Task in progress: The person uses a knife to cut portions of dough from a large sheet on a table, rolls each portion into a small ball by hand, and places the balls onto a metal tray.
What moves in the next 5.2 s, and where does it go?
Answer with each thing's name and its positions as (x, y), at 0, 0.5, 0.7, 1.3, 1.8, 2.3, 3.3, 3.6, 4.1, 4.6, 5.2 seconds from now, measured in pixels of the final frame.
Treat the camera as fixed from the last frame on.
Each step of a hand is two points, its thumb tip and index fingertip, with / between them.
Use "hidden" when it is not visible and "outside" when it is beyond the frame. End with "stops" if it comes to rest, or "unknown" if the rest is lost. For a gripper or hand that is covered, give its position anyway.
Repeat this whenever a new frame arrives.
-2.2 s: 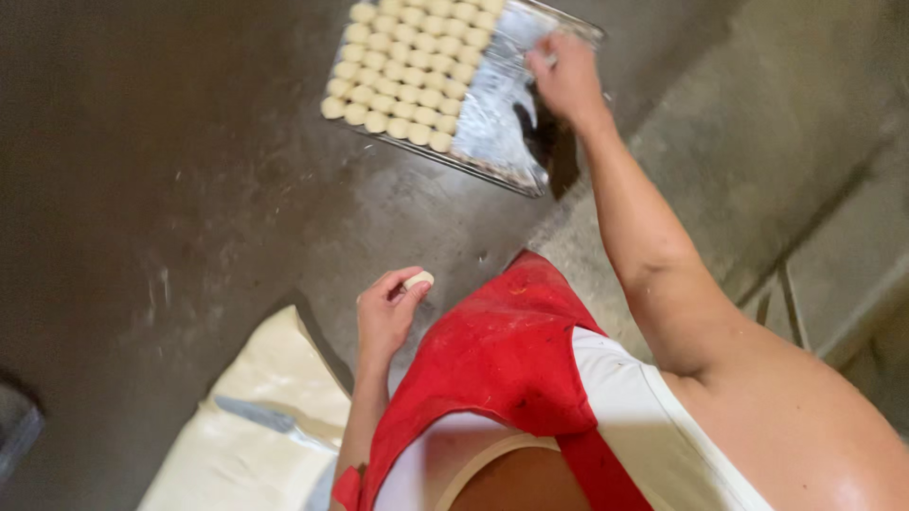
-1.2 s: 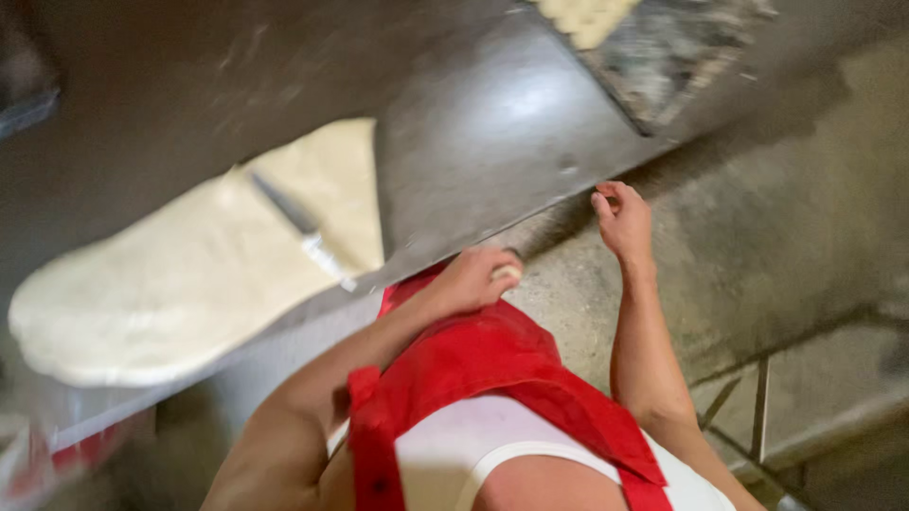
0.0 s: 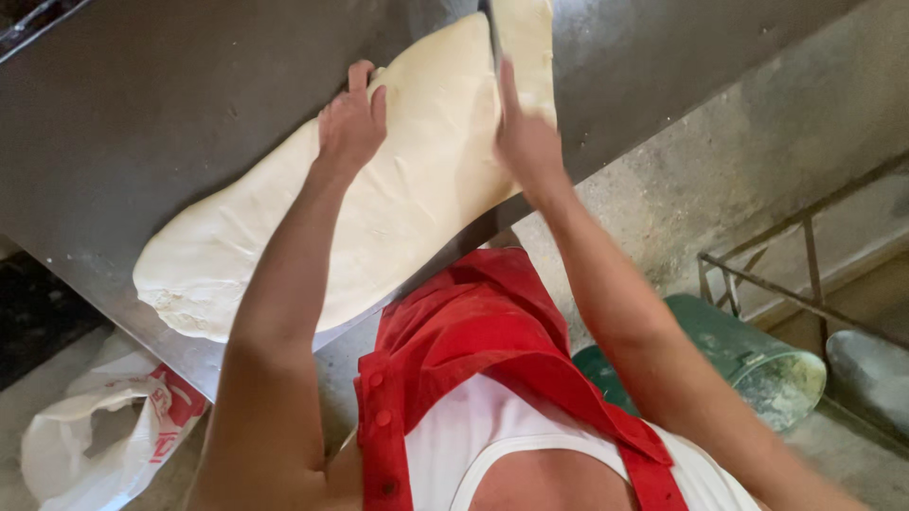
knife with white handle: (497, 50) (566, 200) (719, 263) stops
long strip of dough: hidden (519, 116) (517, 124) (648, 76) (591, 73) (626, 81) (694, 92) (687, 116) (716, 106) (674, 115) (711, 100)
left hand: (382, 90)/(367, 70) (522, 31)/(534, 2) (525, 51)/(529, 16) (609, 118)/(607, 74) (625, 91)/(633, 44) (649, 118)/(668, 75) (768, 98)/(780, 33) (790, 82)/(821, 28) (810, 116)/(821, 105) (759, 112)/(792, 68) (795, 79)/(808, 60)
right hand: (506, 121)/(515, 66) (500, 257)/(495, 216) (518, 238)/(523, 198) (675, 95)/(687, 49) (641, 88)/(650, 51) (653, 121)/(665, 85) (839, 29)/(835, 21) (828, 36)/(827, 37) (828, 39)/(828, 56) outside (838, 38)/(847, 56)

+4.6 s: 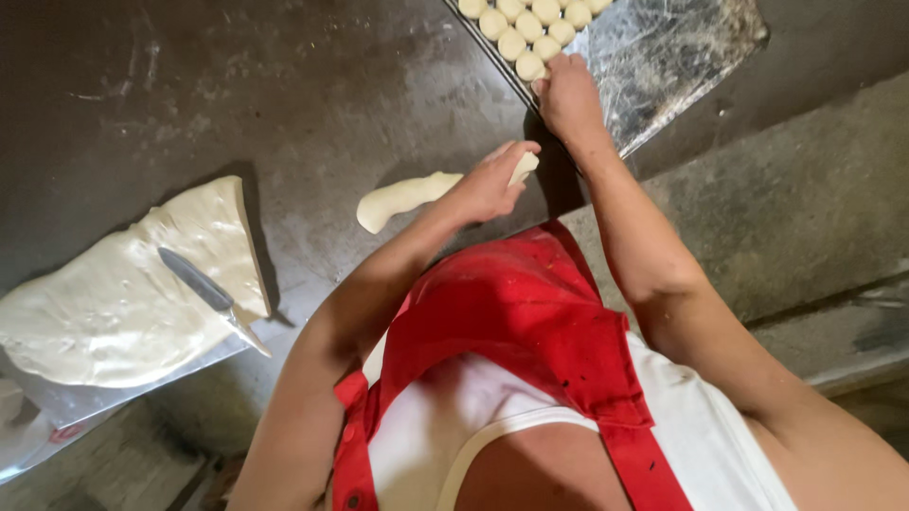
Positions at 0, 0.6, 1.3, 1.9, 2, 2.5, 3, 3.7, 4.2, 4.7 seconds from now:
long strip of dough: (443, 187) (460, 172) (419, 196) (442, 178) (440, 174) (402, 197) (420, 179) (417, 189) (418, 188) (460, 175)
small dough ball: (543, 80) (492, 76) stops
left hand: (522, 185)/(537, 147) (534, 154)/(540, 139) (490, 191)/(505, 160) (513, 157)/(519, 144) (512, 162)/(520, 147) (476, 202)/(479, 173) (489, 158)/(490, 111) (502, 188)/(495, 159) (486, 179)/(479, 118) (533, 159)/(546, 140)
right hand: (537, 79)/(548, 63) (539, 118)/(557, 133) (516, 66)/(529, 58) (518, 120)/(532, 136) (518, 119)/(528, 135) (551, 47)/(556, 50) (496, 130)/(497, 129) (569, 63)/(584, 79) (481, 157)/(490, 153) (547, 112)/(560, 129)

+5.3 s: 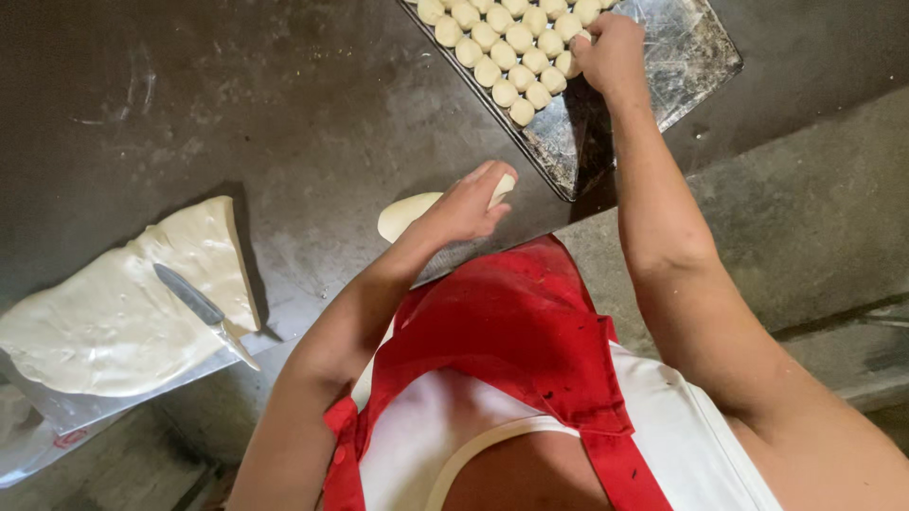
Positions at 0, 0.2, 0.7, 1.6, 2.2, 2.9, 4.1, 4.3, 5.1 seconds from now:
long strip of dough: (438, 207) (434, 201) (433, 174) (426, 163) (461, 147) (451, 164) (481, 155) (483, 167) (525, 162)
small dough ball: (582, 43) (570, 7) stops
left hand: (506, 209)/(512, 177) (504, 192)/(501, 122) (503, 149)/(507, 135) (482, 156)/(495, 106) (510, 136)/(516, 124) (499, 167)/(514, 129) (534, 169)/(542, 130) (521, 170)/(545, 131) (544, 155)/(547, 146)
right hand: (580, 37)/(591, 36) (529, 101)/(541, 107) (503, 111)/(519, 129) (545, 19)/(558, 19) (514, 101)/(527, 115) outside outside unknown

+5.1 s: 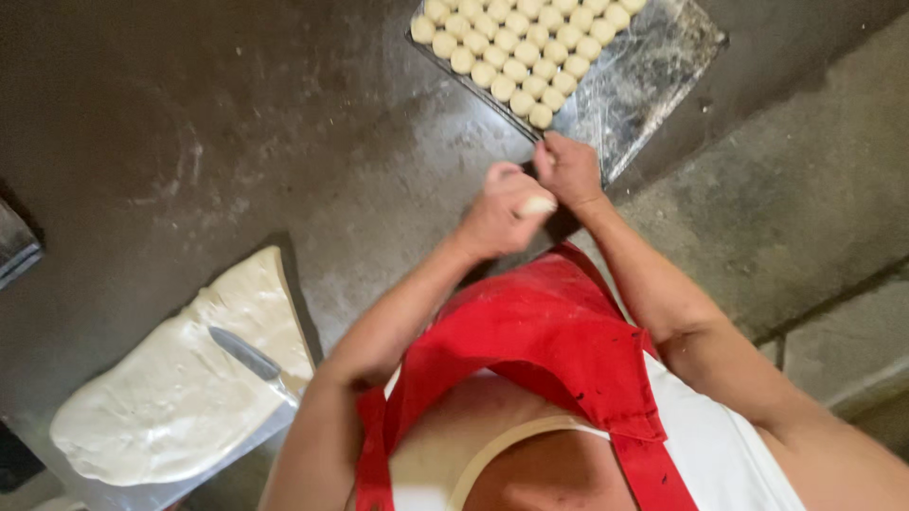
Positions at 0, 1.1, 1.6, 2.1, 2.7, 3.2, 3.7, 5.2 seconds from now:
long strip of dough: (523, 207) (491, 206) (553, 183) (568, 197) (548, 175) (558, 173) (453, 167) hidden
small dough ball: hidden hidden (589, 128) outside outside stops
small dough ball: hidden hidden hidden hidden hidden hidden (550, 82) outside
left hand: (539, 198)/(542, 191) (518, 185)/(521, 158) (571, 192)/(570, 173) (582, 208)/(584, 170) (562, 170)/(561, 137) (575, 183)/(572, 168) (476, 177)/(456, 144) (455, 100)/(434, 57)
right hand: (539, 134)/(549, 141) (505, 160)/(522, 161) (578, 115)/(596, 118) outside (557, 134)/(573, 132) (562, 123)/(575, 124) (539, 83)/(561, 69) (423, 48)/(434, 56)

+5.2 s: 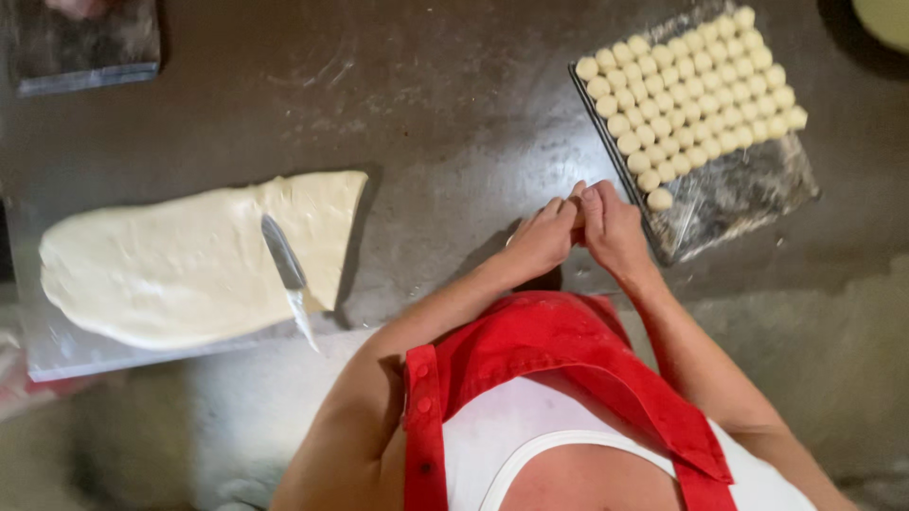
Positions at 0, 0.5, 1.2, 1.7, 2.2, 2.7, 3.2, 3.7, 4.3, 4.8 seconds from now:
long strip of dough: hidden (618, 224) (618, 222) (671, 211) (658, 243) (656, 227) (691, 233) (525, 175) (406, 219) (459, 210)
small dough ball: hidden (658, 220) (566, 166) stops
small dough ball: hidden hidden hidden (705, 207) (723, 193) (579, 156) stops
small dough ball: hidden hidden hidden hidden hidden hidden (751, 226) (685, 138) (592, 147) (592, 147)
left hand: (575, 230)/(579, 189) (635, 230)/(638, 224) (617, 235)/(647, 188) (673, 213)/(682, 202) (670, 268)/(683, 239) (660, 247)/(678, 196) (707, 236)/(708, 232) (553, 188)/(542, 150) (417, 173)/(395, 146) (468, 220)/(445, 180)
right hand: (585, 191)/(586, 197) (651, 199)/(654, 213) (645, 192)/(652, 201) (697, 186)/(701, 201) (712, 192)/(721, 196) (686, 214)/(684, 219) (723, 209)/(723, 226) (675, 144)/(678, 151) (627, 202)/(639, 195) (488, 184)/(489, 184)

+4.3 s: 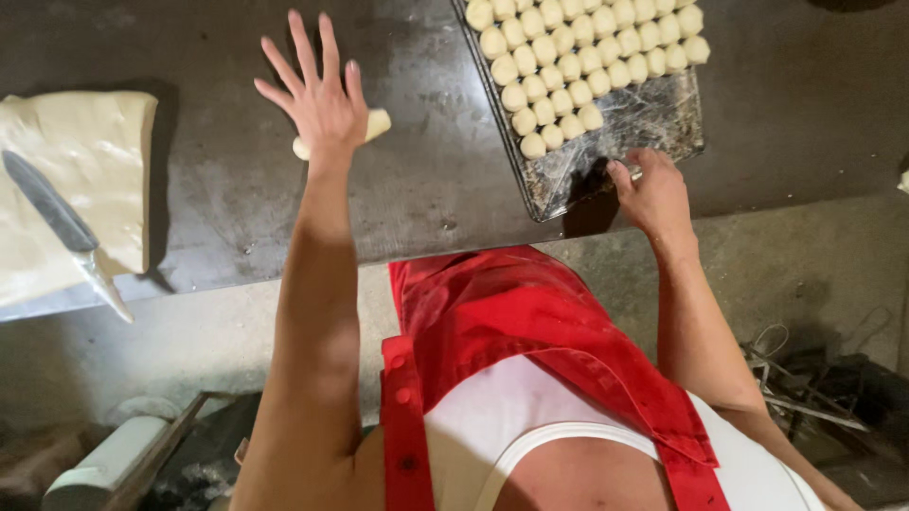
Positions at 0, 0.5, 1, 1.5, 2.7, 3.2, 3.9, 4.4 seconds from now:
long strip of dough: (341, 135) (411, 133) (449, 130) (514, 185) (568, 173) (546, 182) (607, 170) (609, 170)
small dough ball: hidden hidden (453, 123) (566, 140) (696, 101) stops
small dough ball: hidden hidden hidden hidden (609, 183) (690, 92) (723, 93) (723, 93)
left hand: (359, 75)/(331, 27) (421, 148)/(398, 90) (456, 141)/(464, 110) (508, 206)/(518, 191) (569, 191)/(583, 186) (547, 208)/(578, 172) (605, 168)/(612, 158) (593, 211)/(624, 189)
right hand: (612, 165)/(630, 157) (447, 111)/(450, 109) (452, 95)/(467, 112) (561, 129)/(570, 146) (614, 152)/(608, 172) (698, 84)/(698, 93) (646, 140)/(641, 162) (679, 121)/(677, 137)

